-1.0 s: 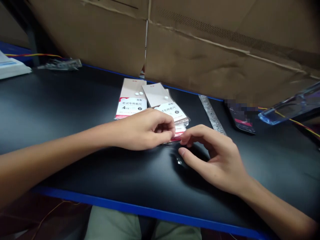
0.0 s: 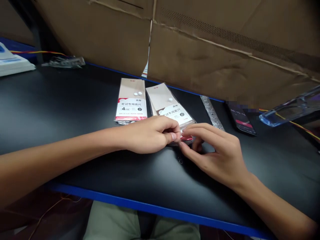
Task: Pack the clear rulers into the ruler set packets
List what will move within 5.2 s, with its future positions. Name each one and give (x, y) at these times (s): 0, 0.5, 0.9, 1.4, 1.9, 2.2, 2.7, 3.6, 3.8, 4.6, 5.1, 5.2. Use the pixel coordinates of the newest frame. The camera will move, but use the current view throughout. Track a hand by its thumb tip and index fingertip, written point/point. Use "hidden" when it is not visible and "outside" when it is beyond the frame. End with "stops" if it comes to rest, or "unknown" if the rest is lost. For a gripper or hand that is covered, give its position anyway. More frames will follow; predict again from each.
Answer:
stack of red-trimmed ruler set packets: (131, 101) (131, 101) (131, 101) (131, 101) (131, 101) (131, 101) (131, 101) (128, 99) (135, 104) (141, 104) (136, 104) (136, 104)
left hand: (178, 139)/(177, 145) (179, 140)/(181, 144) (181, 143)/(177, 148) (181, 140)/(178, 145) (180, 139)/(174, 146) (182, 138)/(176, 143) (178, 139)/(177, 143) (134, 123)/(137, 124) (144, 119)/(145, 125) (181, 143)/(184, 146) (182, 141)/(180, 146) (182, 142)/(180, 147)
right hand: (184, 144)/(181, 139) (186, 140)/(184, 142) (185, 143)/(182, 145) (185, 141)/(184, 141) (184, 145)/(180, 142) (185, 141)/(180, 139) (188, 146)/(186, 147) (186, 159)/(187, 162) (186, 157)/(187, 160) (184, 139)/(185, 139) (189, 143)/(182, 146) (189, 143)/(181, 146)

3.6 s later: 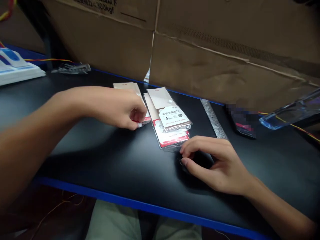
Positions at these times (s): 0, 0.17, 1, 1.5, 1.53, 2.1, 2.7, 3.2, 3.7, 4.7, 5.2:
stack of red-trimmed ruler set packets: (131, 103) (138, 108) (144, 108) (140, 108) (140, 108) (138, 102) (135, 106) (135, 106) (138, 100) stops
left hand: (137, 125)/(139, 126) (147, 122)/(147, 127) (182, 144)/(184, 148) (183, 143)/(181, 148) (183, 144)/(181, 149) (161, 118)/(160, 120) (147, 123)/(146, 126) (147, 128)/(146, 130) (170, 152)/(173, 151) (169, 140)/(180, 135) (169, 139)/(172, 132)
right hand: (187, 160)/(188, 163) (187, 158)/(187, 161) (185, 141)/(185, 141) (189, 145)/(183, 147) (189, 145)/(182, 148) (190, 153)/(184, 154) (189, 156)/(188, 160) (189, 153)/(184, 154) (191, 151)/(184, 151) (205, 127)/(202, 119) (189, 138)/(190, 116)

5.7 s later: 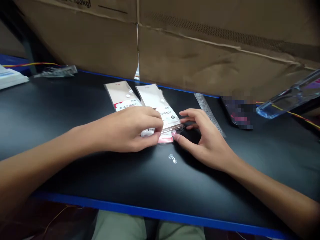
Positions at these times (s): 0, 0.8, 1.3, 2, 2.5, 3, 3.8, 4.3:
ruler set packet with brown-trimmed label: (158, 105) (158, 105) (158, 105) (158, 105) (158, 105) (158, 105) (159, 110) (151, 126)
stack of red-trimmed ruler set packets: (122, 99) (122, 99) (124, 100) (125, 100) (126, 99) (126, 100) (115, 95) (115, 95)
clear stencil ruler: (209, 115) (209, 115) (209, 115) (208, 113) (211, 113) (208, 114) (206, 112) (198, 94)
left hand: (159, 136)/(160, 138) (154, 132)/(156, 134) (128, 82)/(126, 84) (127, 98)/(125, 95) (131, 93)/(128, 92) (137, 96)/(136, 93) (157, 134)/(157, 117) (163, 133)/(165, 118)
right hand: (179, 137)/(179, 116) (178, 147)/(167, 140) (196, 125)/(193, 120) (207, 118)/(207, 110) (211, 117)/(211, 109) (210, 115)/(209, 114) (210, 116)/(213, 105) (207, 109)/(213, 108)

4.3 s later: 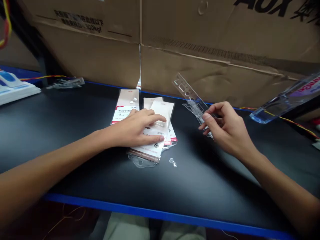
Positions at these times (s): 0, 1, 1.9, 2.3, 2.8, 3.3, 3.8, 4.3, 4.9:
ruler set packet with brown-trimmed label: (153, 132) (166, 128) (168, 121) (163, 119) (159, 117) (170, 122) (174, 132) (179, 134) (183, 141)
clear stencil ruler: (194, 103) (184, 126) (190, 131) (192, 134) (197, 139) (190, 134) (181, 138) (181, 136) (183, 139)
left hand: (164, 139)/(165, 125) (166, 136)/(163, 123) (163, 123)/(159, 124) (161, 116)/(157, 119) (162, 120)/(154, 112) (171, 127)/(160, 118) (179, 133)/(164, 124) (182, 135)/(167, 127) (187, 144)/(172, 130)
right hand: (203, 116)/(208, 115) (194, 133)/(190, 128) (200, 138)/(196, 132) (204, 141)/(195, 135) (191, 135)/(192, 135) (189, 127)/(195, 147) (179, 141)/(187, 145) (176, 163)/(177, 152) (174, 171)/(176, 174)

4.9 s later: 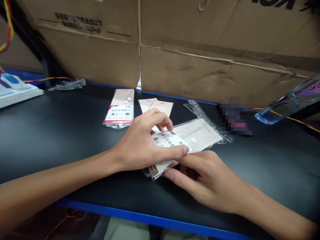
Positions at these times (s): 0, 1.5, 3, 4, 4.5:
ruler set packet with brown-trimmed label: (182, 143) (184, 146) (151, 105) (181, 127) (183, 126)
ruler set packet with red-trimmed label: (161, 110) (161, 110) (161, 110) (149, 121) (150, 118)
clear stencil ruler: (181, 142) (182, 134) (149, 102) (179, 122) (182, 121)
left hand: (186, 147)/(171, 132) (187, 164)/(191, 155) (145, 106)/(145, 101) (170, 145)/(173, 143) (164, 134)/(160, 128)
right hand: (172, 175)/(175, 178) (192, 138)/(183, 131) (200, 126)/(197, 119) (198, 133)/(197, 124) (201, 131)/(199, 131)

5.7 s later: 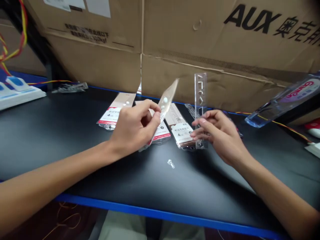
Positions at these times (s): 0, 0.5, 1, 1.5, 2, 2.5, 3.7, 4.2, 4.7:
ruler set packet with red-trimmed label: (161, 112) (172, 128) (180, 123) (171, 116) (156, 113) (151, 111) (173, 123) (183, 130) (190, 120)
clear stencil ruler: (201, 111) (198, 133) (203, 135) (203, 122) (183, 141) (179, 155) (176, 123) (182, 131) (189, 124)
left hand: (159, 117)/(160, 118) (178, 148)/(184, 144) (173, 140)/(172, 104) (168, 131)/(165, 114) (159, 123)/(153, 114) (157, 119)/(151, 112) (173, 120)/(171, 127) (182, 149)/(178, 129) (168, 141)/(181, 129)
right hand: (199, 119)/(202, 118) (186, 133)/(190, 126) (192, 129)/(203, 120) (197, 124)/(204, 115) (176, 183)/(177, 118) (178, 200)/(169, 130) (183, 145)/(180, 132) (195, 128)/(192, 136) (191, 131)/(184, 130)

